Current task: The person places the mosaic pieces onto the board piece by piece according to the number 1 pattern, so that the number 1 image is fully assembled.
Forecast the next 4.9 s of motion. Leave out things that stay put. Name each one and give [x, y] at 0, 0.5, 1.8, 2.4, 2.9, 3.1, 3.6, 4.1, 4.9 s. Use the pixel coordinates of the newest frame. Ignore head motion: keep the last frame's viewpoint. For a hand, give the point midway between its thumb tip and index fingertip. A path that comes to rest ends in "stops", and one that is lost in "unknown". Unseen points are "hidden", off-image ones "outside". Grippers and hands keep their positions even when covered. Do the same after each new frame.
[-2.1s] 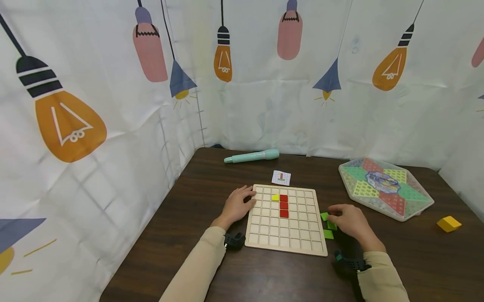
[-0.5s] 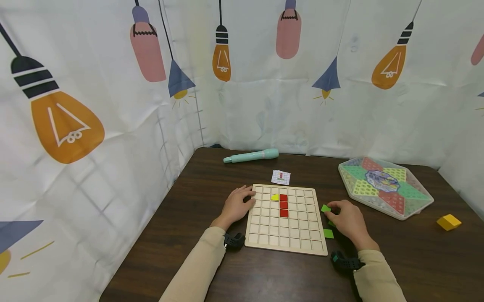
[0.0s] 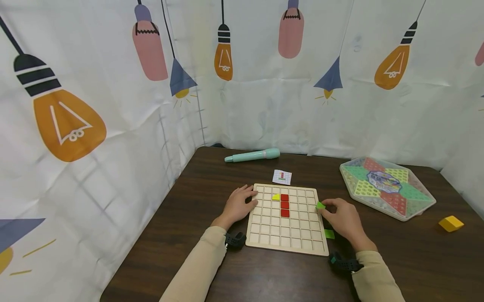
green square mosaic tile: [320, 206] [300, 208] [278, 221] stops
right hand: [315, 209] [294, 211] [271, 225] [269, 224] [269, 223] [269, 223] [274, 220] [292, 214] [325, 213]

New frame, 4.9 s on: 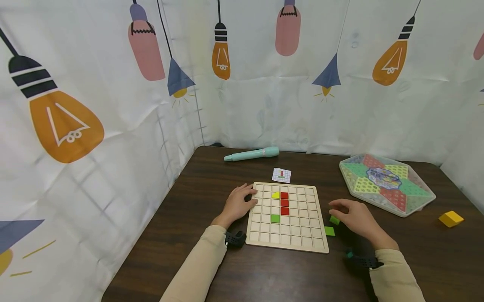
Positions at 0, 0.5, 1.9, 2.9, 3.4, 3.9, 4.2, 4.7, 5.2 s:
green square mosaic tile: [334, 220] [334, 220] [327, 211] [309, 212] [297, 219] [290, 219] [288, 218] stops
right hand: [324, 210] [330, 218] [322, 215] [303, 217] [291, 222] [284, 223] [282, 223] stops

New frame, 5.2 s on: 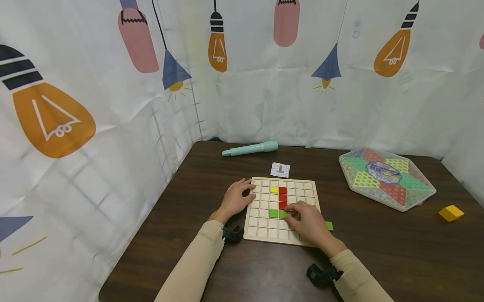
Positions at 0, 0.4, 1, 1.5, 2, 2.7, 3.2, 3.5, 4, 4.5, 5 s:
green square mosaic tile: [329, 226] [329, 226] [329, 226] [329, 226] [329, 226] [327, 222] [332, 213] [331, 209] [329, 205] [317, 205] [307, 208]
right hand: [278, 217] [279, 215] [295, 206] [316, 206] [325, 217] [323, 225] [327, 215] [327, 214] [324, 208] [310, 209] [301, 211]

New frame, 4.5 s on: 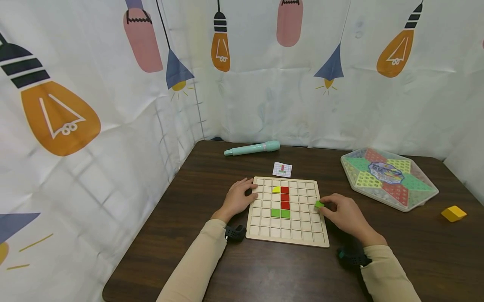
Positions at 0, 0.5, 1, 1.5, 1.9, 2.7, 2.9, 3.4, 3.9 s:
green square mosaic tile: [319, 205] [310, 207] [302, 211] [299, 215] [298, 215] stops
right hand: [313, 209] [304, 210] [296, 215] [292, 219] [291, 218] [289, 219] [289, 219] [290, 219] [296, 213]

